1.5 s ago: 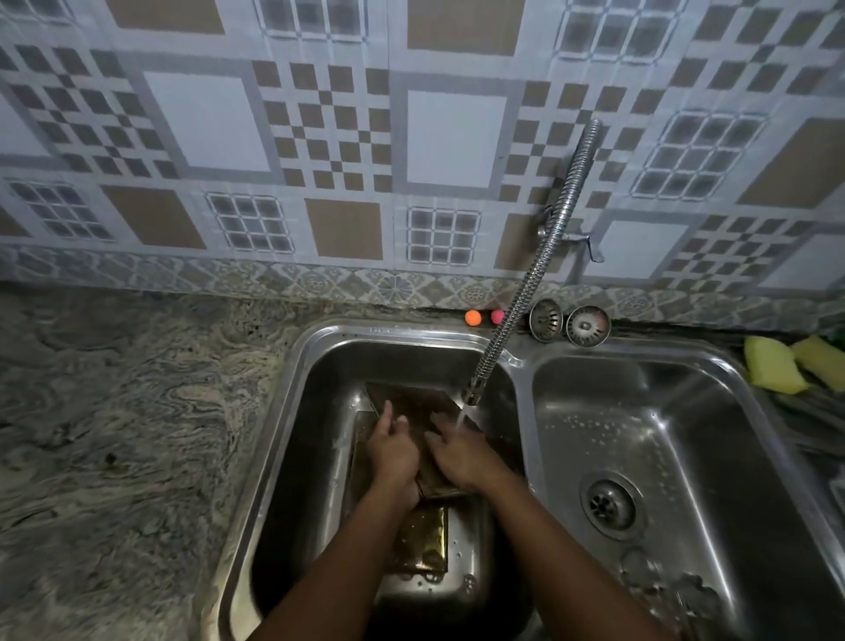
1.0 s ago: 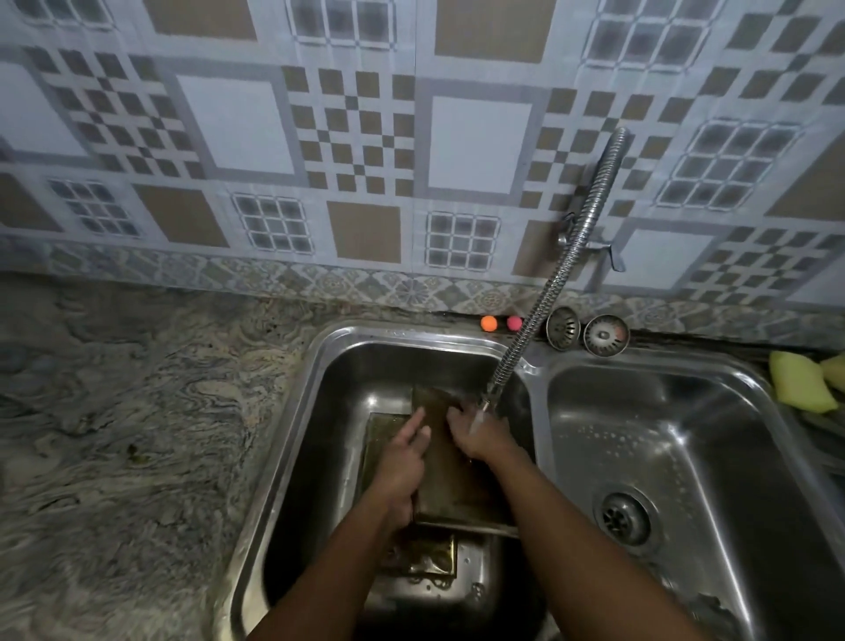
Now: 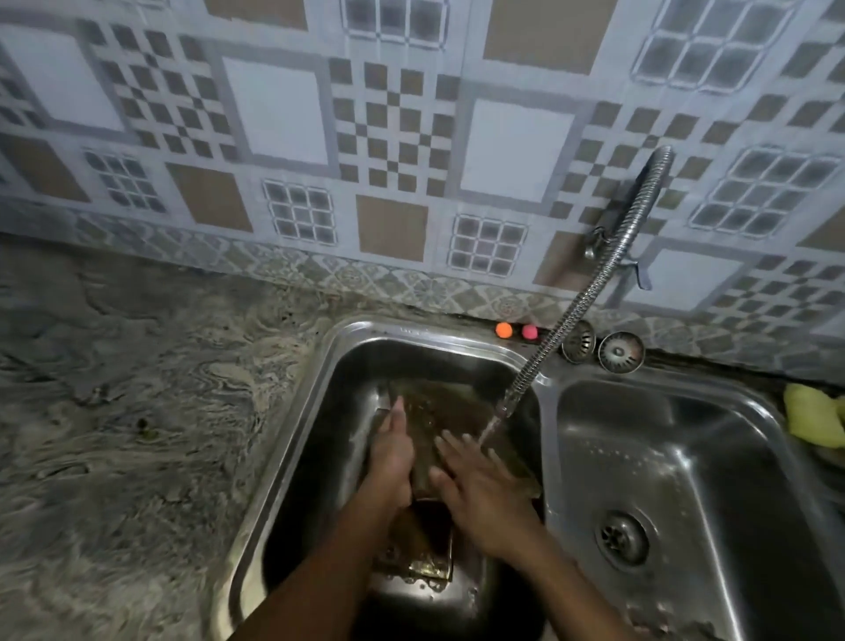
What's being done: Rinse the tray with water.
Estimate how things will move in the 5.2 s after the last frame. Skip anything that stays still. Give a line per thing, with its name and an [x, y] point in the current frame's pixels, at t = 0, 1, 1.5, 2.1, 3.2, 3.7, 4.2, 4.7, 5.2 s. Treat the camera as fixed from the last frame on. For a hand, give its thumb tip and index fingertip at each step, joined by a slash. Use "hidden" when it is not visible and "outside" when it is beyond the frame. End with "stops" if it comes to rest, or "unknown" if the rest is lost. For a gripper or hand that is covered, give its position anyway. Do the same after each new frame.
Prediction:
stained rectangular metal tray: [456, 439] [498, 510] [498, 487] [636, 482] [660, 447] [627, 517] [618, 517] [606, 522] [606, 522]
stained rectangular metal tray: [416, 526] [416, 526] [416, 526] [416, 526] [416, 526] [416, 526] [416, 526] [416, 526] [417, 497]
left hand: [402, 400]/[413, 398] [506, 461]/[479, 410] [478, 472]/[458, 423] [578, 469]/[591, 426] [600, 462]/[620, 439] [597, 504]/[593, 498] [611, 506]/[588, 498] [569, 441]/[556, 419] [410, 487]/[398, 493]
right hand: [437, 469]/[439, 433] [503, 437]/[498, 412] [536, 447]/[534, 409] [685, 487]/[688, 456] [719, 485]/[718, 448] [671, 524]/[660, 502] [664, 526]/[658, 514] [601, 429]/[591, 415] [457, 502]/[453, 499]

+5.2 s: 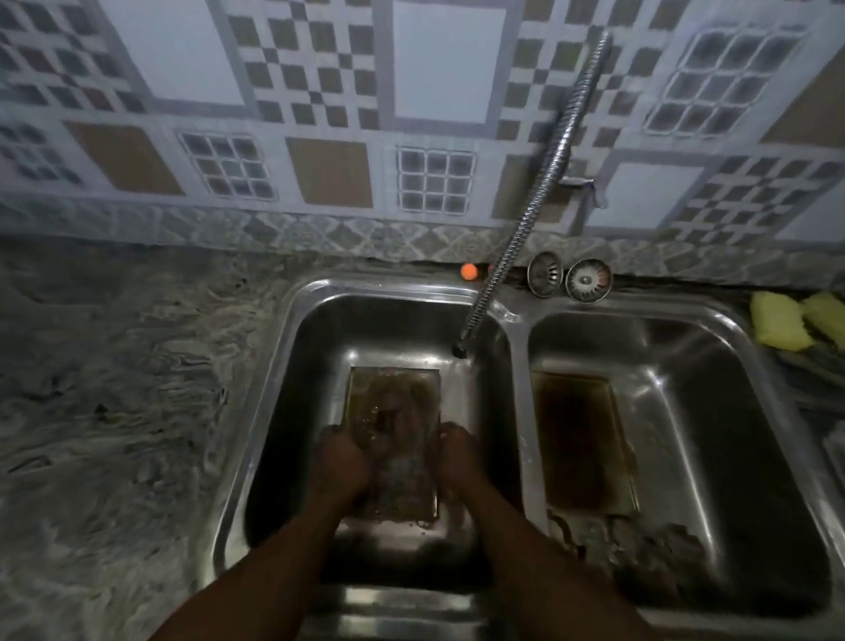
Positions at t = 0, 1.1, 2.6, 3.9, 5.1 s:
stained rectangular metal tray: [392, 443] [388, 442] [417, 415] [419, 416] [412, 405]
left hand: [382, 435]/[372, 442] [339, 442]/[347, 421] [379, 384]/[374, 356] [390, 397]/[376, 358] [378, 372]/[346, 350]
right hand: [429, 443]/[425, 440] [420, 426]/[425, 433] [373, 375]/[384, 347] [405, 386]/[422, 354] [375, 429]/[370, 390]

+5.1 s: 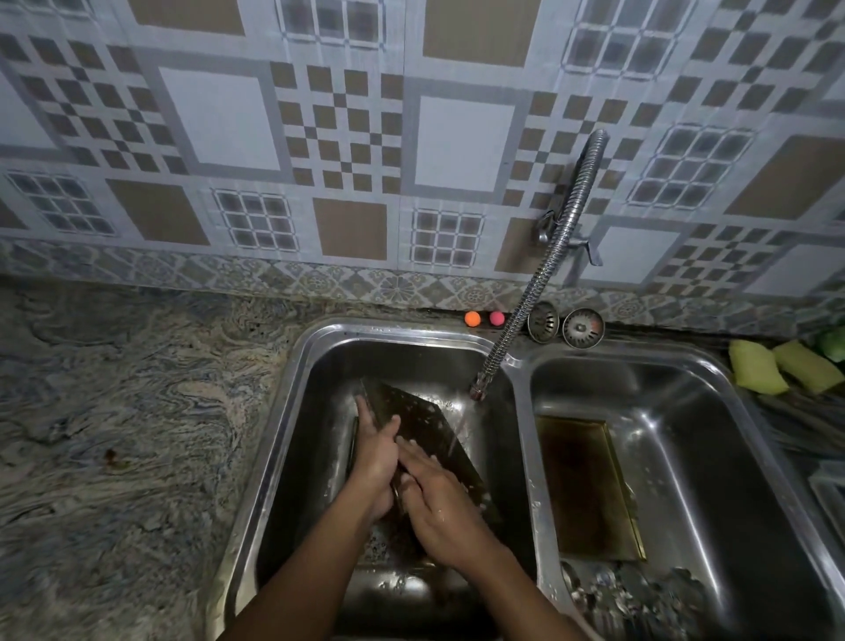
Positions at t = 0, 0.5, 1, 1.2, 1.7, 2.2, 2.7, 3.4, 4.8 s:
stained rectangular metal tray: [425, 449] [448, 478] [429, 425] [412, 418] [416, 420] [448, 468] [456, 457] [462, 440] [440, 434]
left hand: [396, 416]/[363, 394] [412, 411]/[405, 389] [403, 390]/[409, 375] [391, 389]/[380, 369] [390, 394]/[375, 368] [416, 412]/[421, 384] [424, 404]/[417, 370] [422, 436]/[413, 398] [416, 414]/[403, 379]
right hand: [400, 475]/[392, 435] [414, 401]/[417, 389] [410, 402]/[409, 381] [424, 435]/[428, 413] [442, 421]/[442, 415] [447, 398]/[449, 409] [449, 406]/[444, 406] [513, 416]/[497, 406] [445, 437]/[452, 406]

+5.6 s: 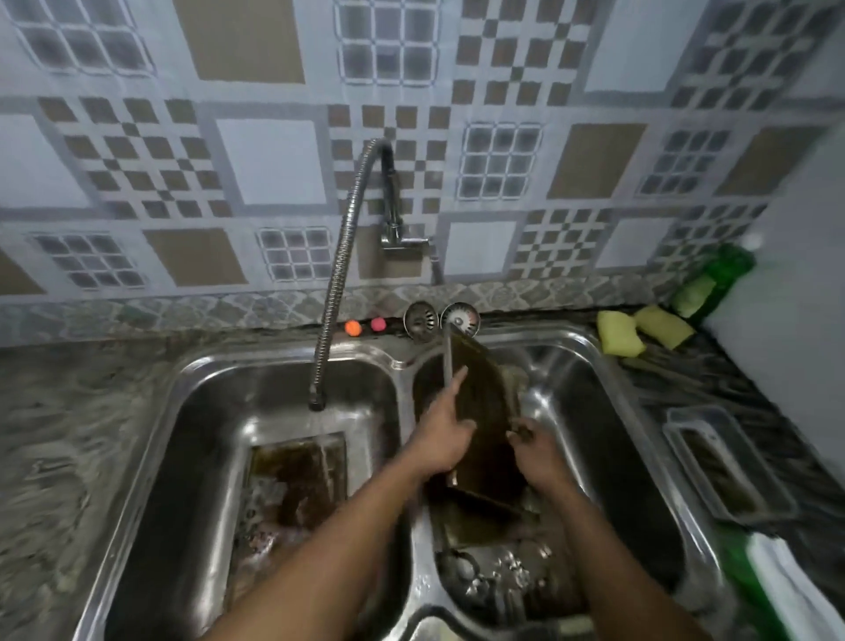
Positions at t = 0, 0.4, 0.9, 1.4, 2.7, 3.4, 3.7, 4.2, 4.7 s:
stained rectangular metal tray: [482, 420] [563, 399] [500, 424] [496, 465] [486, 472] stops
stained rectangular metal tray: [288, 513] [288, 513] [288, 513] [288, 513] [308, 513] [311, 517] [306, 503] [330, 504] [324, 500]
left hand: [468, 423]/[466, 367] [550, 433]/[572, 383] [478, 457]/[474, 420] [498, 468]/[479, 474] [298, 495]/[293, 487] [263, 531]/[259, 510] [265, 519]/[257, 506] [267, 508]/[271, 472] [269, 466]/[262, 434]
right hand: [509, 438]/[503, 424] [564, 419]/[558, 408] [541, 416]/[533, 408] [526, 463]/[522, 466] [330, 464]/[327, 470] [334, 503]/[334, 495] [312, 486]/[304, 478] [361, 476]/[363, 483] [292, 445]/[318, 433]

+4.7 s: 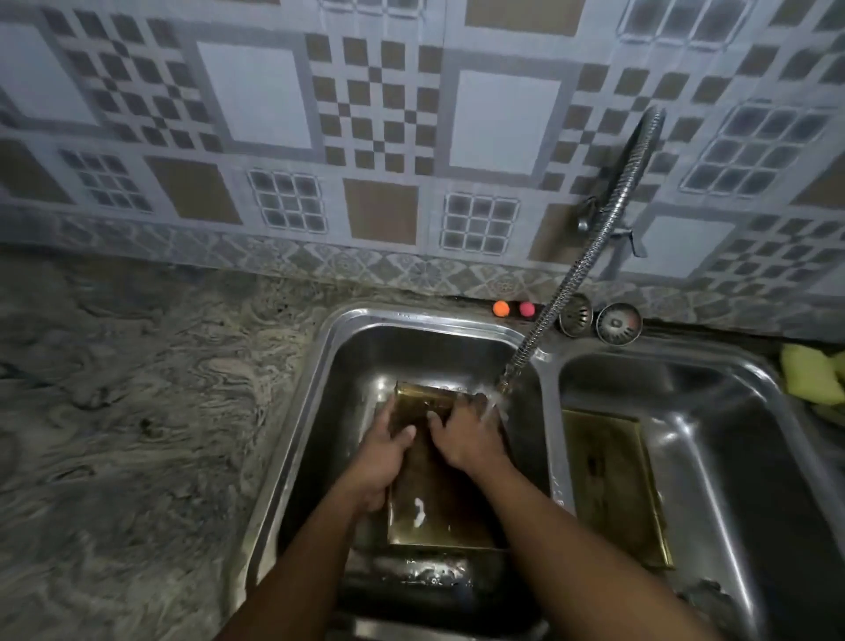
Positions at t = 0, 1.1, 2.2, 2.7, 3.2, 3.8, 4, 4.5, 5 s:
stained rectangular metal tray: [445, 469] [419, 400] [435, 447] [444, 414] [446, 439] [458, 451] [429, 412] [432, 414] [477, 457]
left hand: [412, 427]/[405, 393] [380, 387]/[376, 348] [394, 433]/[378, 395] [448, 380]/[438, 356] [412, 415]/[403, 384] [424, 387]/[433, 368] [398, 383]/[390, 355] [399, 388]/[389, 362] [435, 398]/[440, 376]
right hand: [435, 412]/[453, 404] [440, 470]/[444, 480] [475, 434]/[487, 396] [450, 429]/[450, 403] [463, 427]/[473, 406] [438, 384]/[439, 358] [440, 439]/[435, 404] [454, 427]/[452, 399] [475, 383]/[487, 379]

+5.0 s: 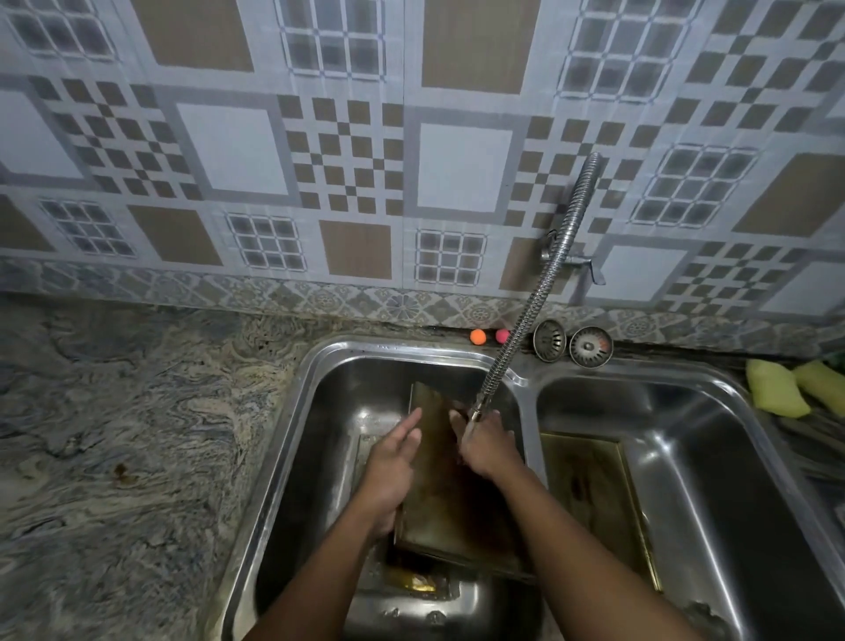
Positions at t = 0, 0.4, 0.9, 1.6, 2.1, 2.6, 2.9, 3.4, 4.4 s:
stained rectangular metal tray: [458, 486] [441, 468] [435, 433] [435, 469] [446, 475] [444, 459] [494, 444] [673, 446] [597, 507]
left hand: [413, 428]/[418, 405] [396, 430]/[393, 404] [401, 406]/[385, 385] [399, 460]/[395, 419] [402, 426]/[400, 406] [413, 452]/[403, 404] [463, 458]/[470, 415] [649, 487]/[682, 436] [601, 530]/[575, 516]
right hand: [454, 411]/[467, 406] [429, 470]/[432, 434] [438, 425]/[420, 422] [474, 473]/[480, 431] [393, 469]/[383, 431] [471, 457]/[476, 423] [519, 455]/[530, 424] [672, 472]/[674, 446] [648, 513]/[632, 511]

